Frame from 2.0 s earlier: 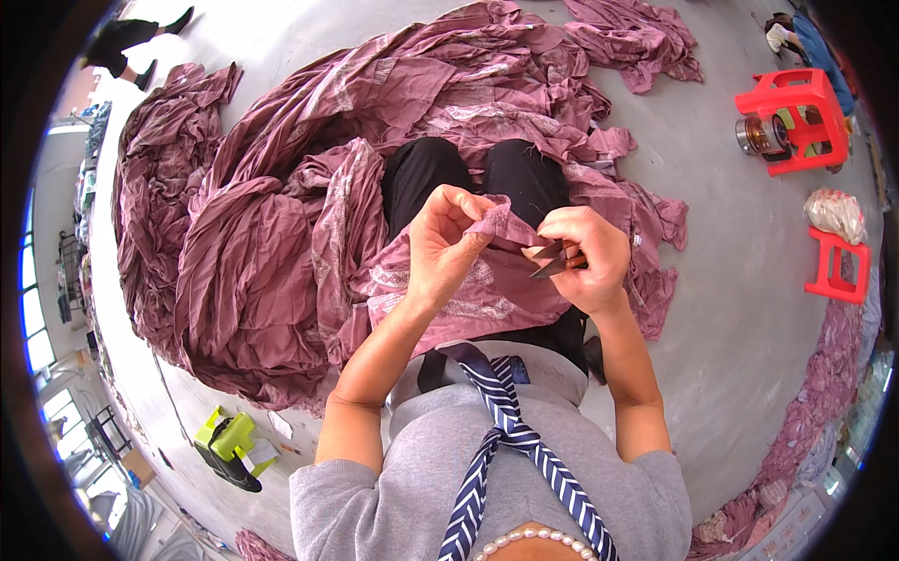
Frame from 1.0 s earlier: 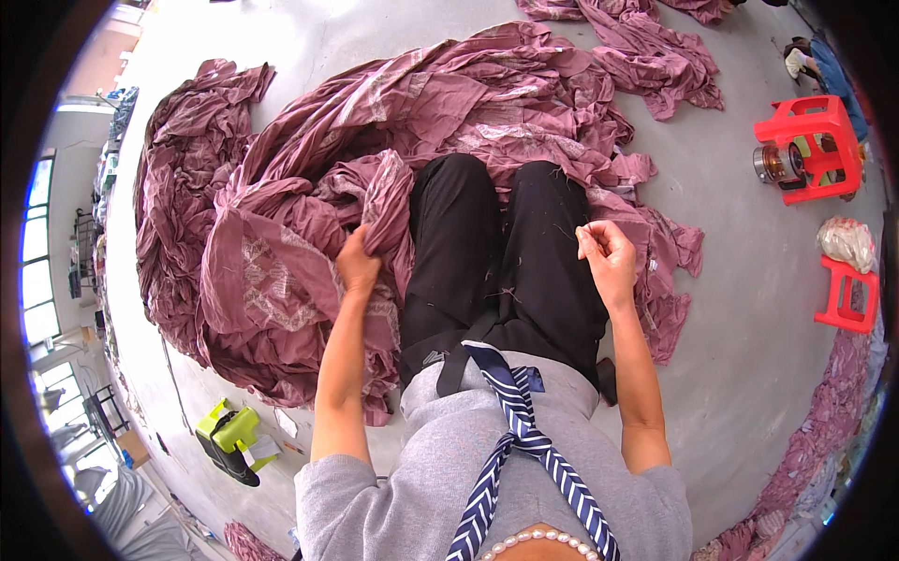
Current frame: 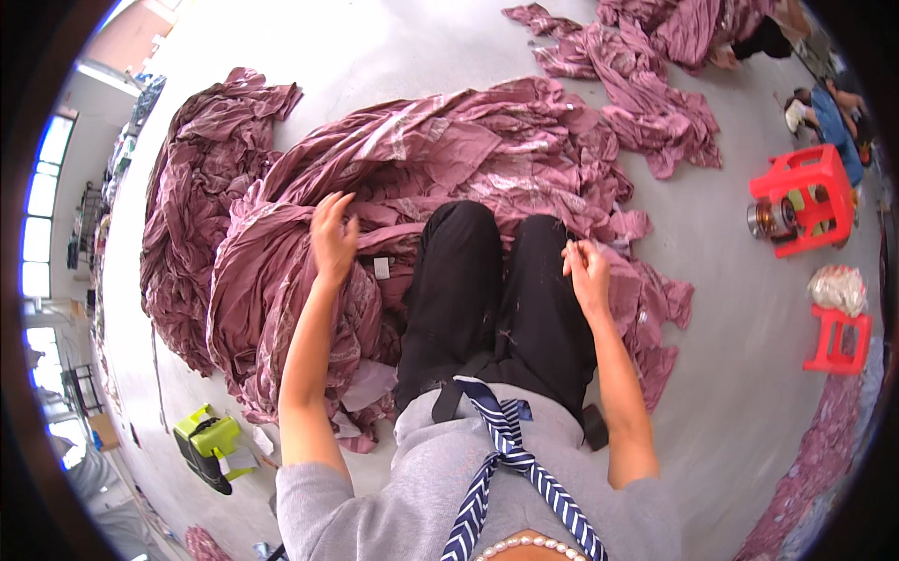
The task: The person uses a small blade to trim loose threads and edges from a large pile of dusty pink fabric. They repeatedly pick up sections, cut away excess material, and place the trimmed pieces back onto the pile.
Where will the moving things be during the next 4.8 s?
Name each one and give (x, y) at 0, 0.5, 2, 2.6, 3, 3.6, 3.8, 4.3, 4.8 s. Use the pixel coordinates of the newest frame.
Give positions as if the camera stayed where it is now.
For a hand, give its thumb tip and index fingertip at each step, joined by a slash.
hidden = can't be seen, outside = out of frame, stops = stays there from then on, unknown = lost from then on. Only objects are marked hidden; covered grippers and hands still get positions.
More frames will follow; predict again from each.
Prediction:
small thread snips: (576, 250) (638, 339) hidden hidden (597, 257) (561, 329) (563, 321) (568, 299) (584, 291)
dusty pink patterned garment with lilac lining: (428, 144) (443, 137) (471, 258) (498, 238) (494, 245) (520, 244) (521, 243) (523, 240) (504, 239)
left hand: (352, 219)/(346, 194) (427, 149)/(399, 115) (347, 374)/(360, 379) (374, 394)/(381, 396) (328, 382)/(346, 383) (466, 301)/(497, 286) (501, 294)/(519, 278) (517, 340)/(528, 285) (496, 261)/(497, 271)
right hand: (571, 246)/(568, 256) (635, 336)/(629, 346) (630, 319)/(631, 313) (557, 236)/(582, 221) (574, 258)/(573, 243) (544, 339)/(562, 303) (509, 332)/(516, 301) (547, 295)/(560, 282) (563, 281)/(573, 270)

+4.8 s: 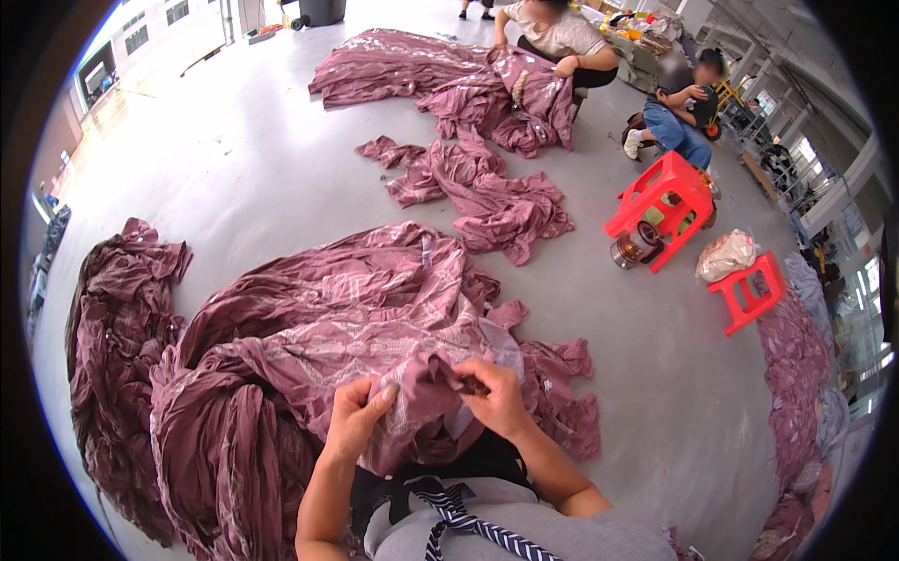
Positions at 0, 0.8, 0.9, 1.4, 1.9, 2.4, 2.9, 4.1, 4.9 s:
small thread snips: (471, 384) (461, 349) (447, 355) (436, 340) (411, 376) (413, 373) (405, 358) (404, 387) hidden
dusty pink patterned garment with lilac lining: (393, 367) (362, 382) (358, 386) (370, 392) (367, 387) (355, 385) (378, 369) (379, 364) (380, 378)
left hand: (393, 386)/(397, 394) (406, 370)/(389, 338) (405, 375)/(399, 346) (310, 367)/(311, 361) (312, 366)/(311, 353) (408, 404)/(387, 372) (401, 379)/(399, 367) (368, 401)/(340, 393) (325, 403)/(324, 390)
right hand: (451, 383)/(456, 373) (438, 349)/(440, 354) (425, 354)/(427, 353) (427, 345)/(427, 338) (390, 382)/(395, 373) (389, 378)/(390, 360) (394, 365)/(399, 351) (380, 389)/(384, 394) (477, 407)/(477, 404)

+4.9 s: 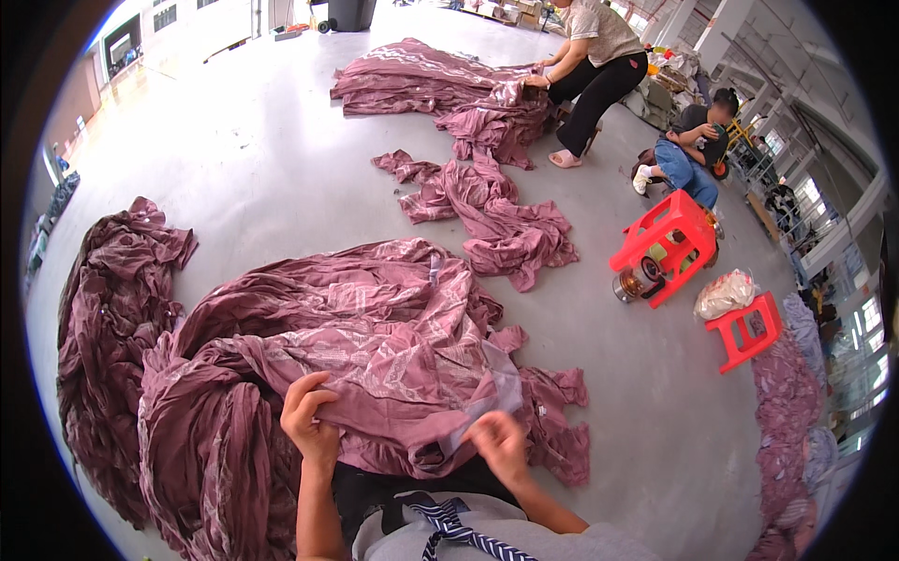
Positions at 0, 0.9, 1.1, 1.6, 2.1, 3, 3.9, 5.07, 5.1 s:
small thread snips: hidden (423, 418) (437, 391) (432, 394) (411, 414) (426, 395) (414, 390) (430, 381) (433, 374)
dusty pink patterned garment with lilac lining: (386, 388) (390, 380) (384, 390) (359, 391) (351, 391) (352, 391) (385, 381) (379, 388) (377, 389)
left hand: (328, 408)/(330, 395) (381, 399)/(387, 388) (364, 368)/(352, 346) (393, 388)/(390, 376) (380, 391)/(382, 383) (376, 409)/(375, 403) (371, 412)/(369, 403) (354, 395)/(365, 394) (358, 395)/(368, 392)
right hand: (479, 425)/(479, 423) (404, 420)/(403, 408) (412, 391)/(413, 388) (406, 393)/(406, 388) (398, 411)/(392, 399) (403, 400)/(409, 388) (392, 391)/(401, 392) (405, 376)/(405, 371) (408, 374)/(408, 369)

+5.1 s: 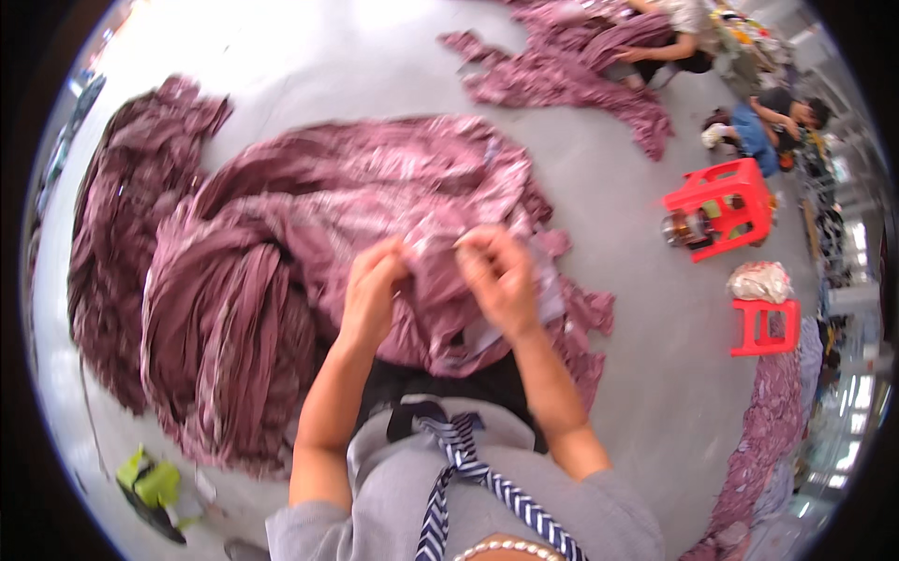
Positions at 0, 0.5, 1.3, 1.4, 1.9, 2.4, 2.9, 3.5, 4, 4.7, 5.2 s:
small thread snips: (490, 258) (504, 239) (506, 267) (511, 266) (490, 288) (490, 277) (497, 274) (488, 285) (486, 281) (524, 278) (537, 289)
dusty pink patterned garment with lilac lining: (421, 264) (401, 268) (407, 269) (407, 270) (408, 267) (410, 266) stops
left hand: (397, 268)/(409, 266) (405, 270)/(426, 263) (439, 265)/(459, 272) (435, 267)/(455, 271) (425, 264)/(446, 261) (428, 267)/(449, 263) (433, 269)/(455, 265) (418, 266)/(437, 258) (423, 267)/(442, 259) (433, 272)/(453, 272) (431, 268)/(448, 266)
right hand: (461, 252)/(462, 247) (480, 239)/(478, 240) (475, 257)/(479, 257) (483, 255)/(486, 259) (478, 296)/(496, 276) (479, 287)/(498, 269) (490, 278)/(509, 264) (477, 294)/(494, 275) (476, 291)/(495, 271) (486, 267)/(495, 268) (501, 279)/(505, 278)

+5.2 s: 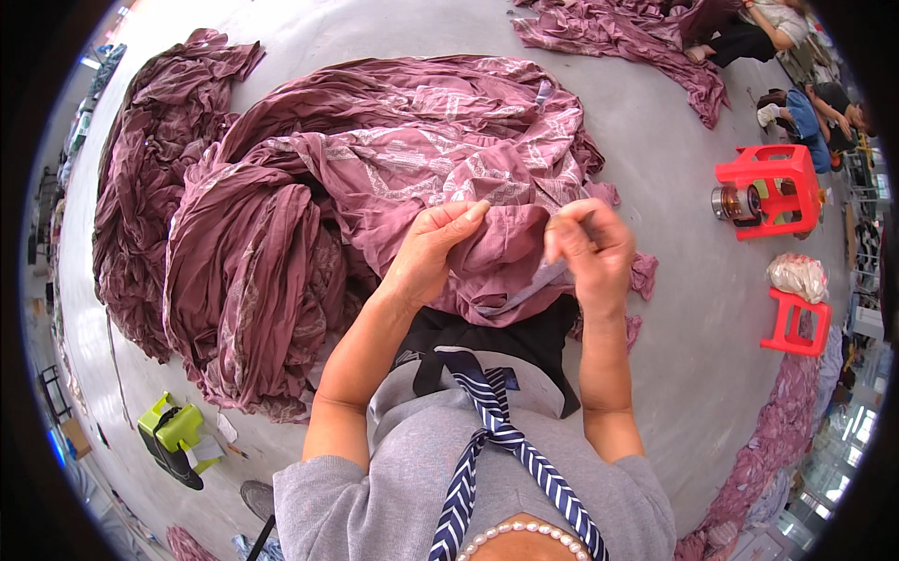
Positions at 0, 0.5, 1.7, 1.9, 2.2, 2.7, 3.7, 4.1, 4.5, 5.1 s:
small thread snips: (590, 241) (552, 231) (536, 224) (535, 224) (634, 200) (602, 254) (644, 243) (642, 241) (619, 242) (508, 295)
dusty pink patterned garment with lilac lining: (455, 210) (456, 208) (453, 204) (452, 205) (464, 214) (458, 229) (474, 228) (461, 230) stops
left hand: (474, 208)/(493, 207) (468, 206)/(485, 199) (472, 217)/(495, 207) (474, 218)/(497, 208) (374, 205)/(401, 186) (304, 211)/(301, 201) (479, 282)/(481, 260) (475, 239)/(478, 256) (482, 252)/(479, 265) (483, 270)/(479, 266)
right hand: (552, 226)/(555, 226) (535, 238)/(556, 220) (522, 231)/(543, 215) (527, 231)/(546, 217) (632, 211)/(630, 201) (593, 252)/(600, 246) (629, 241)/(631, 248) (628, 238)/(630, 247) (604, 241)/(616, 227) (495, 295)/(500, 286)

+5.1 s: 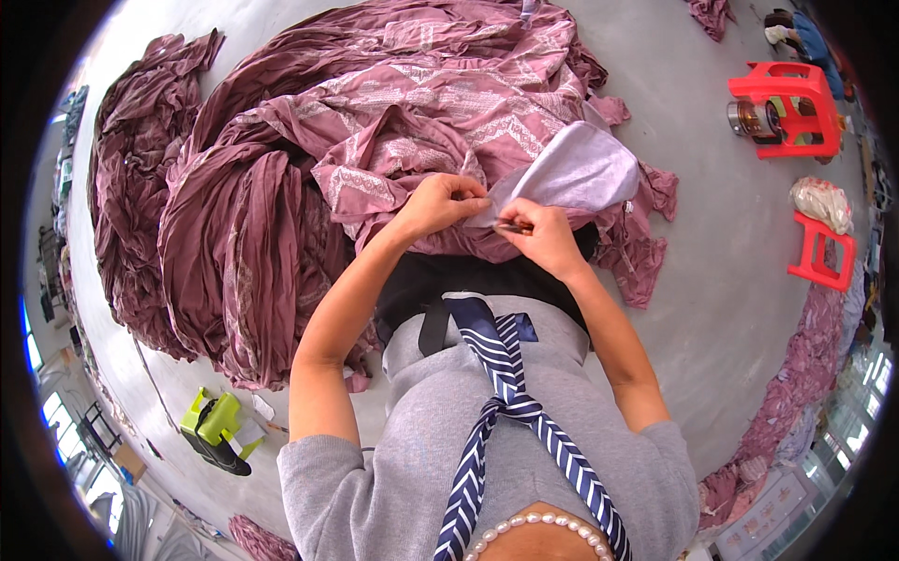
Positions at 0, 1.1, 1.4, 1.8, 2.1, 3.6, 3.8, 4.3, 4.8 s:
small thread snips: (515, 227) (554, 200) (536, 197) (522, 197) (550, 200) (622, 186) (620, 179) (554, 203) hidden
dusty pink patterned garment with lilac lining: (449, 164) (443, 153) (441, 153) (443, 154) (440, 146) (466, 147) (467, 147) (474, 140) (473, 141)
left hand: (484, 203)/(480, 199) (487, 157)/(500, 165) (490, 156)/(501, 166) (493, 161)/(501, 171) (488, 166)/(493, 174) (493, 203)/(487, 222) (501, 218)/(489, 238) (514, 152)/(510, 139) (531, 181)/(524, 170)
right hand: (501, 229)/(505, 218) (538, 208)/(557, 192) (526, 207)/(546, 189) (516, 206)/(533, 188) (510, 217)/(534, 187) (609, 181)/(613, 178) (611, 178)/(613, 173) (557, 206)/(556, 192) (533, 226)/(528, 217)

